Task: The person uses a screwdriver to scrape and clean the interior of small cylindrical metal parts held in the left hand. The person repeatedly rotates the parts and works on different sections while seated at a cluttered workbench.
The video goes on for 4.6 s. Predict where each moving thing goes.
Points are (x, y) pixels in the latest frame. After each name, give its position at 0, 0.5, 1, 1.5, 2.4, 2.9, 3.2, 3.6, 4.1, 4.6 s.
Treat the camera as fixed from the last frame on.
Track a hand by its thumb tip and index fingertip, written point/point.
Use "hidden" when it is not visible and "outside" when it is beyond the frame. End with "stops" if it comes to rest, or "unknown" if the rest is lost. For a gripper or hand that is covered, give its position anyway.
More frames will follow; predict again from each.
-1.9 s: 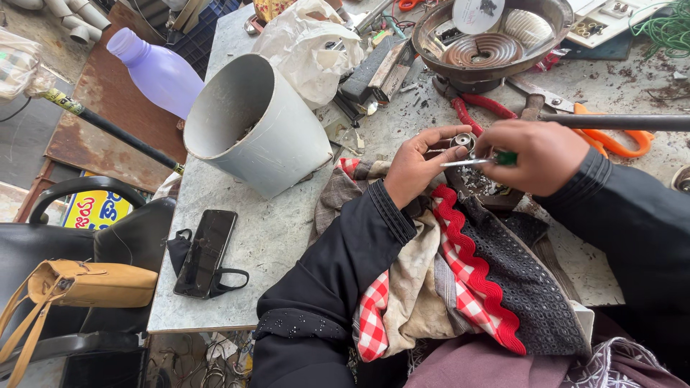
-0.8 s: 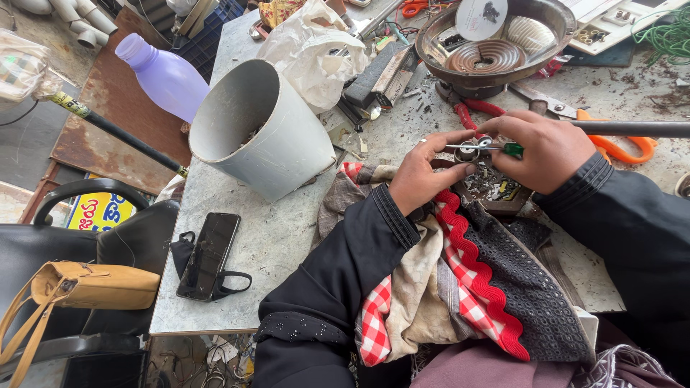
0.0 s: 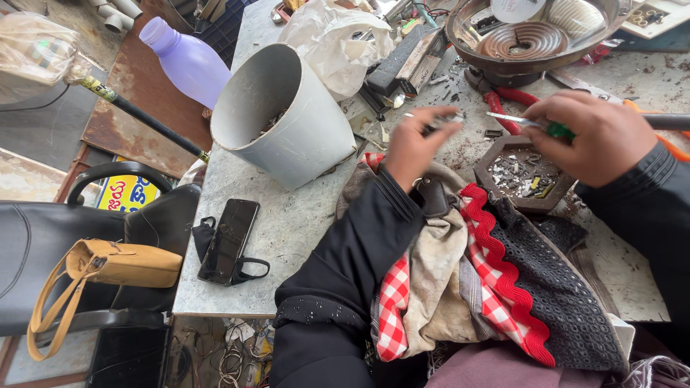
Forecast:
green-handled screwdriver: (539, 125) (554, 118) (623, 81) (682, 118) outside (545, 166) (528, 153) (511, 178) (516, 172) (520, 176)
wide cylindrical metal socket: (440, 122) (409, 117) (408, 131) stops
small cylindrical metal sleeve: hidden hidden hidden hidden hidden (503, 162) (464, 155) (455, 140) (458, 141) (461, 147)
left hand: (458, 127)/(455, 112) (428, 119)/(416, 99) (426, 115)/(414, 95) (430, 126)/(436, 113) (446, 122)/(449, 90) (502, 177)/(510, 143) (452, 155)/(468, 140) (446, 147)/(451, 127) (457, 155)/(457, 126) (464, 159)/(464, 136)
right hand: (527, 135)/(530, 114) (533, 124)/(538, 105) (587, 76)/(600, 64) unknown

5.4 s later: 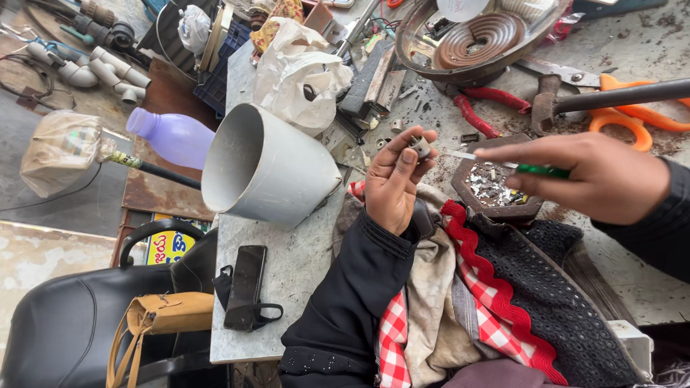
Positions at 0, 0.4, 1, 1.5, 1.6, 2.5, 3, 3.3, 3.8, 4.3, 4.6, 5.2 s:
green-handled screwdriver: (512, 166) (506, 174) (517, 176) (518, 163) (521, 165) (522, 151) (527, 145) (506, 166) (504, 170) (507, 168) (510, 167) (515, 163)
small cylindrical metal sleeve: (420, 147) (430, 152) (442, 163) (438, 151) (448, 154) (450, 156) (435, 153) (430, 152) (431, 154) (433, 153) (437, 149) (442, 152)
left hand: (408, 153)/(414, 131) (424, 160)/(427, 138) (442, 174)/(444, 153) (443, 165)/(442, 142) (446, 169)/(448, 146) (450, 168)/(455, 148) (419, 150)/(438, 134) (410, 148)/(435, 135) (415, 151)/(432, 136) (424, 154)/(433, 135) (429, 156)/(434, 136) (441, 163)/(442, 141)
right hand: (510, 190)/(480, 153) (507, 196)/(480, 161) (512, 194)/(478, 162) (517, 177)/(510, 148) (526, 172)/(515, 160) (543, 168)/(502, 143) (532, 163)/(527, 133) (522, 190)/(485, 152) (519, 191)/(484, 156) (516, 190)/(481, 153) (517, 187)/(482, 149) (523, 185)/(491, 153)

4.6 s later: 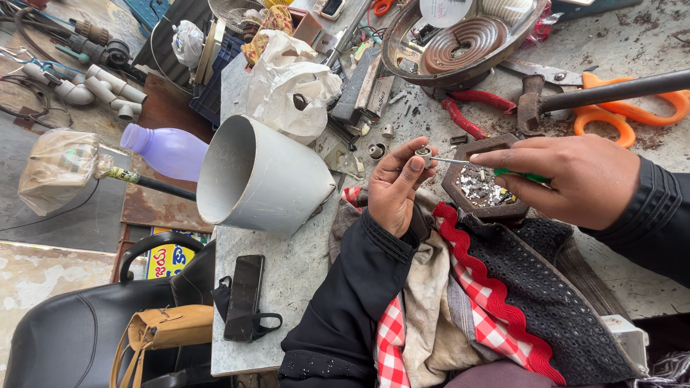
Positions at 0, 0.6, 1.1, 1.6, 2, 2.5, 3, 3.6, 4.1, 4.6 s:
green-handled screwdriver: (494, 168) (499, 164) (500, 160) (509, 155) (511, 156) (509, 156) (507, 162) (512, 163) stops
small cylindrical metal sleeve: (424, 154) (429, 156) (429, 155) (432, 151) (431, 156) (426, 153) (430, 157) (434, 160) stops
left hand: (417, 161)/(420, 141) (428, 168)/(428, 146) (430, 168)/(429, 145) (431, 164)/(433, 142) (435, 169)/(437, 137) (420, 160)/(430, 136) (427, 167)/(435, 142) (435, 174)/(439, 150) (429, 167)/(439, 145) (438, 171)/(440, 149)
right hand: (501, 188)/(467, 152) (508, 185)/(475, 156) (514, 177)/(468, 153) (522, 173)/(494, 144) (508, 177)/(502, 151) (507, 176)/(503, 150) (508, 182)/(497, 156) (513, 178)/(506, 162) (511, 177)/(505, 164) (511, 186)/(502, 158)

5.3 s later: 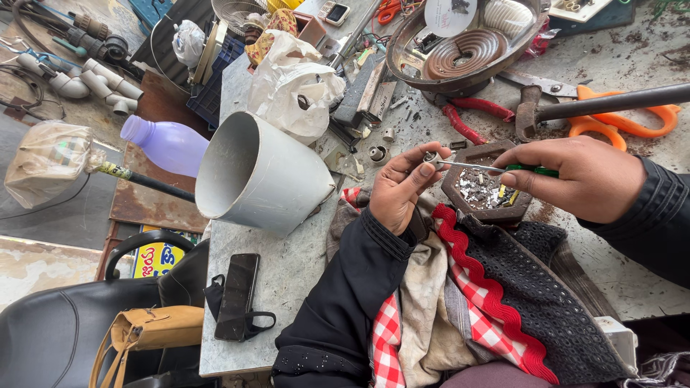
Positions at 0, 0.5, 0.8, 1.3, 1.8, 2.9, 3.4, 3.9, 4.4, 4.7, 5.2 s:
small cylindrical metal sleeve: (431, 158) (430, 159) (431, 161) (434, 165) (436, 166) (425, 154) (430, 159) (437, 158) (439, 159) (442, 162) (446, 166)
left hand: (427, 167)/(435, 146) (426, 165)/(433, 144) (428, 168)/(433, 148) (435, 176)/(438, 156) (434, 175)/(439, 159) (410, 156)/(429, 142) (415, 160)/(435, 144) (427, 167)/(435, 145) (435, 171)/(437, 145) (437, 171)/(443, 151) (442, 174)/(445, 159)

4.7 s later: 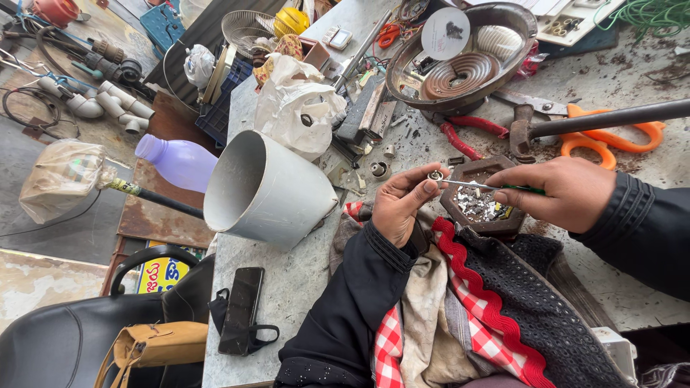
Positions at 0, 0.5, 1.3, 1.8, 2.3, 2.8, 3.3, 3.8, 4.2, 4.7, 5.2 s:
green-handled screwdriver: (499, 189) (504, 189) (503, 186) (503, 184) (498, 182) (494, 176) (494, 176) (519, 165) (502, 191) (505, 171) (506, 169)
small cylindrical metal sleeve: (436, 177) (439, 180) (436, 180) (440, 179) (432, 174) (429, 172) (426, 172) (384, 164) (397, 165) (415, 164) (419, 174)
left hand: (431, 185)/(436, 166) (435, 188)/(438, 173) (434, 189)/(437, 175) (436, 187)/(438, 173) (429, 183)/(431, 166) (429, 182)/(432, 163) (427, 180)/(432, 163) (391, 168)/(390, 155) (404, 175)/(401, 158) (408, 171)/(410, 152) (426, 176)/(431, 166)
right hand: (494, 204)/(485, 182) (502, 204)/(483, 182) (528, 203)/(479, 175) (521, 189)/(470, 170) (493, 198)/(484, 167) (502, 191)/(486, 169) (503, 191)/(489, 165) (521, 189)/(507, 168) (509, 211)/(496, 191) (509, 187)/(496, 162) (508, 185)/(500, 161)

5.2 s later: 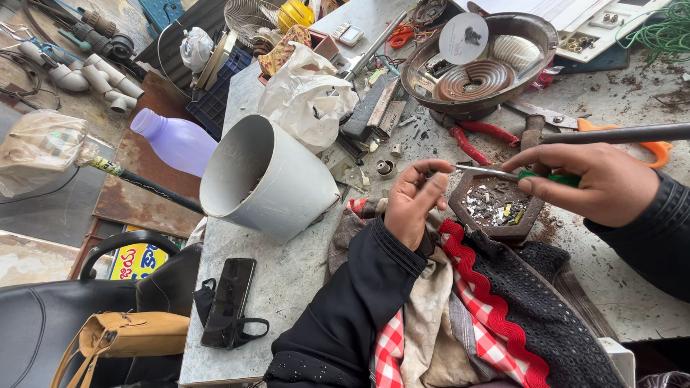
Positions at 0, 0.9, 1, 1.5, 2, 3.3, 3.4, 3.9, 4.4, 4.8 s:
small cylindrical metal sleeve: (432, 175) (434, 178) (437, 183) (431, 173) (436, 168) (443, 172) stops
left hand: (439, 177)/(444, 168) (443, 178)/(449, 174) (451, 183)/(455, 178) (434, 171)/(442, 163) (430, 174)/(437, 151) (442, 180)/(447, 160) (443, 182)/(449, 163) (449, 189)/(453, 173) stops
right hand: (519, 192)/(512, 169) (519, 201)/(504, 176) (519, 204)/(501, 179) (521, 195)/(510, 170) (521, 198)/(511, 175) (525, 200)/(511, 179) (526, 203)/(510, 183) (525, 205)/(496, 183) (520, 197)/(518, 180) (523, 194)/(506, 176)

